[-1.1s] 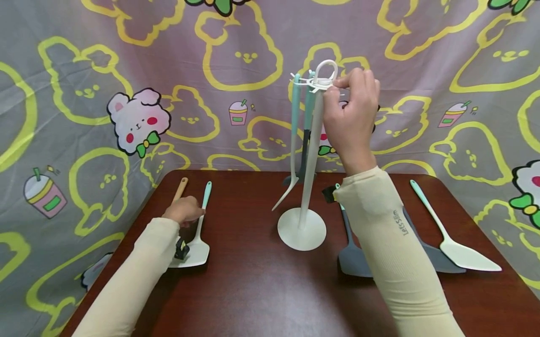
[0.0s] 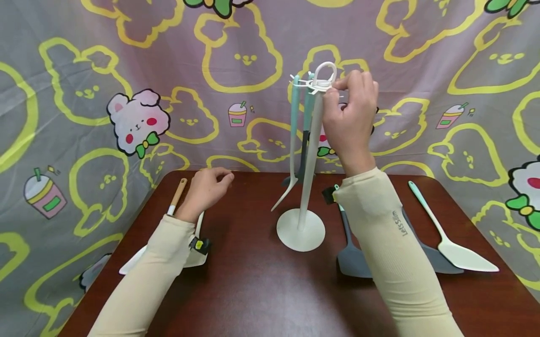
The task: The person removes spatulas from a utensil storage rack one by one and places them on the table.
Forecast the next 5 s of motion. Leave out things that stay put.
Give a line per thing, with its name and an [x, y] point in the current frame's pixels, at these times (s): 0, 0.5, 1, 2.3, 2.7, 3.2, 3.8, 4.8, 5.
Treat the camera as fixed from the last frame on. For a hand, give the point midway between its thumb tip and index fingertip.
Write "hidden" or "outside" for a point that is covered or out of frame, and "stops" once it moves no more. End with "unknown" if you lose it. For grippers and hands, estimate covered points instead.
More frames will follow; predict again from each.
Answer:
left hand: [232, 177] [242, 162] [260, 163] [266, 173] [265, 176] [265, 179] [264, 184] [268, 188] [270, 188]
right hand: [336, 89] [336, 89] [336, 88] [346, 79] [349, 74] [321, 82] [334, 83] [330, 80] [329, 82]

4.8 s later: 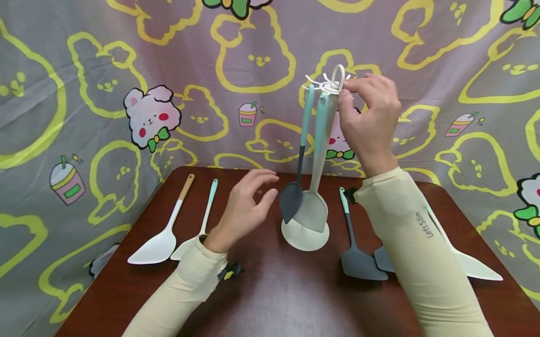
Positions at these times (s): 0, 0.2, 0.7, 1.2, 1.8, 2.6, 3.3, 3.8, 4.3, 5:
left hand: [278, 186] [280, 186] [288, 187] [295, 185] [305, 176] [315, 167] [320, 163] [322, 167] [320, 170] [318, 165]

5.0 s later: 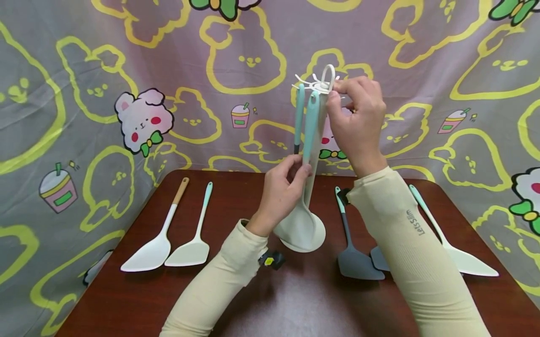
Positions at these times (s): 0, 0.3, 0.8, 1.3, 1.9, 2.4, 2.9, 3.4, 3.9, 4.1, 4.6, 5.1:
cream spatula with mint handle: [305, 170] [303, 171] [302, 171] [300, 171] [298, 171] [285, 172] [257, 173] [243, 182] [241, 199] [239, 203] [237, 211] [235, 217]
left hand: [310, 166] [309, 166] [307, 165] [306, 165] [304, 165] [291, 167] [261, 166] [247, 170] [244, 186] [241, 190] [239, 195] [237, 202]

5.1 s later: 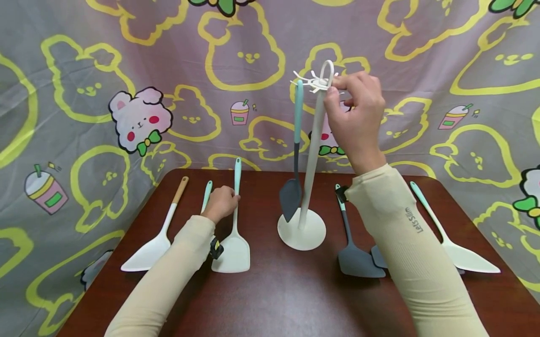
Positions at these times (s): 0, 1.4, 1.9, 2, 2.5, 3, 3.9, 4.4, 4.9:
cream spatula with mint handle: [235, 216] [233, 224] [232, 224] [233, 224] [236, 191] stops
left hand: [236, 201] [236, 211] [233, 214] [233, 214] [237, 194] [251, 171] [283, 151] [293, 144] [300, 143]

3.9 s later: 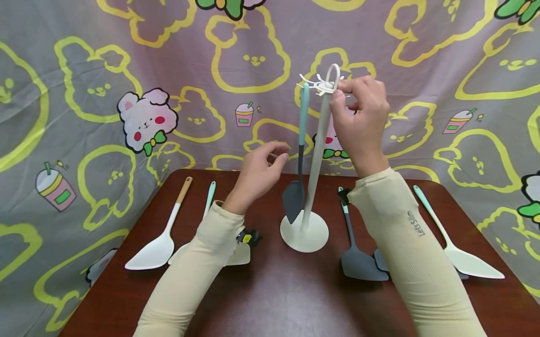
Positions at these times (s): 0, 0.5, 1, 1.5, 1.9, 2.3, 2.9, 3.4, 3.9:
dark gray spatula with mint handle: [300, 157] [300, 157] [302, 158] [302, 159] [302, 159] [300, 160] [295, 157] [289, 157] [282, 161]
left hand: [288, 153] [298, 146] [305, 145] [305, 147] [307, 149] [305, 148] [300, 145] [294, 144] [287, 147]

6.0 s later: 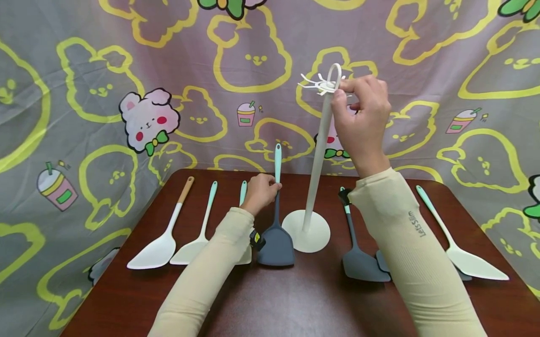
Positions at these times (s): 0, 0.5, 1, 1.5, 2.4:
dark gray spatula with mint handle: [277, 207] [275, 213] [275, 219] stops
left hand: [281, 186] [278, 195] [277, 201] [274, 208] [274, 210]

